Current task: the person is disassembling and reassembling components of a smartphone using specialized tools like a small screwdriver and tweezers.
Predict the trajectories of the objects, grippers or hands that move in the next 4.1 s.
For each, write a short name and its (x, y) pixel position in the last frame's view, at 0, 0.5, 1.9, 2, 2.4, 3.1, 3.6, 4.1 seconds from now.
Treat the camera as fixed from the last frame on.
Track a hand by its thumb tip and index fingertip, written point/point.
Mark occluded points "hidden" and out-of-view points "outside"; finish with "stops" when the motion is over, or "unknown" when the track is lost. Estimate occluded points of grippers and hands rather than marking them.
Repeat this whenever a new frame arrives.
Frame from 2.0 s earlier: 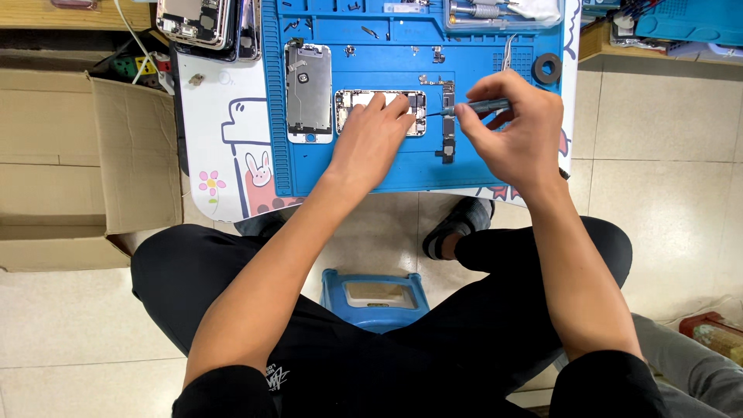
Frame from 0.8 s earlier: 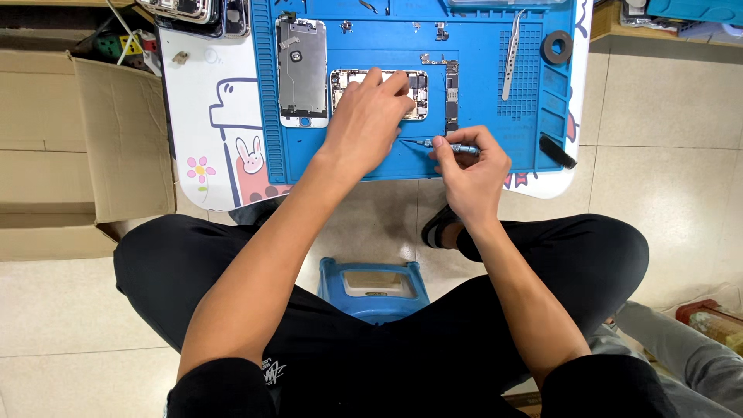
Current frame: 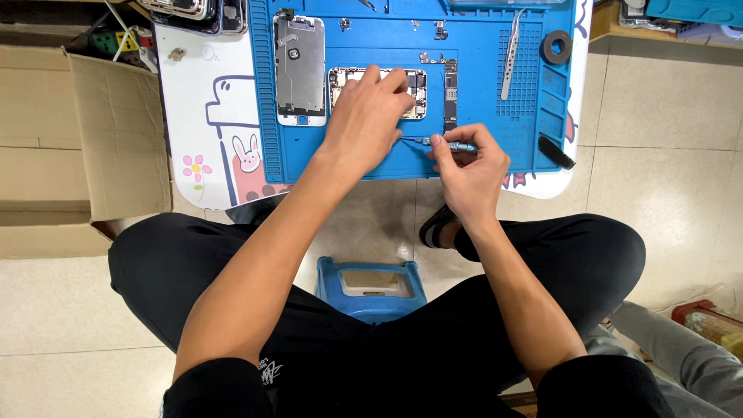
small blue precision screwdriver: (445, 144) (473, 131) (455, 90) (456, 89) (454, 89) (449, 90) (448, 82) (437, 81)
left hand: (395, 132)/(400, 111) (393, 134)/(402, 108) (389, 112)/(410, 99) (387, 113)/(411, 100) (391, 108)/(410, 99) (386, 113)/(410, 101) stops
right hand: (435, 135)/(442, 142) (470, 114)/(479, 119) (444, 77)/(446, 63) (443, 78)/(445, 63) (442, 78)/(443, 64) (441, 82)/(433, 62) (432, 73)/(448, 72) (426, 75)/(440, 77)

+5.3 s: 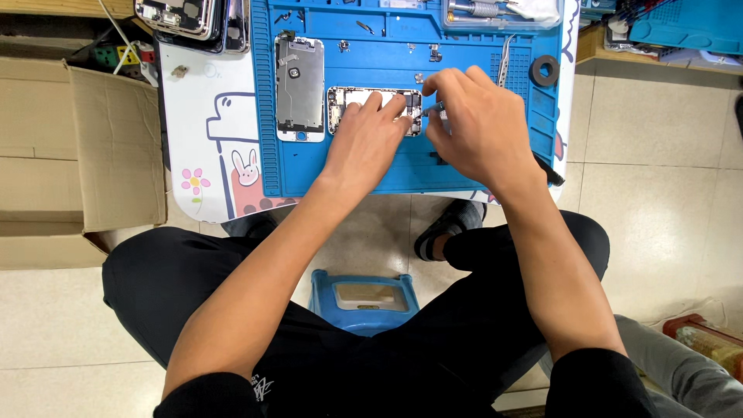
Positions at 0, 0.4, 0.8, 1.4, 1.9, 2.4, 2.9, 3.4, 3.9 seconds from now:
small blue precision screwdriver: (438, 107) (438, 109) (438, 108) (432, 106) (423, 109) (426, 107) (425, 102) (436, 107) (438, 109)
right hand: (440, 108)/(435, 93) (425, 106)/(433, 92) (425, 109)/(437, 91) (415, 104)/(445, 109) (421, 116)/(441, 114) (438, 103)/(425, 100) (424, 97)/(428, 96) (419, 102)/(439, 89) (420, 110)/(437, 91)

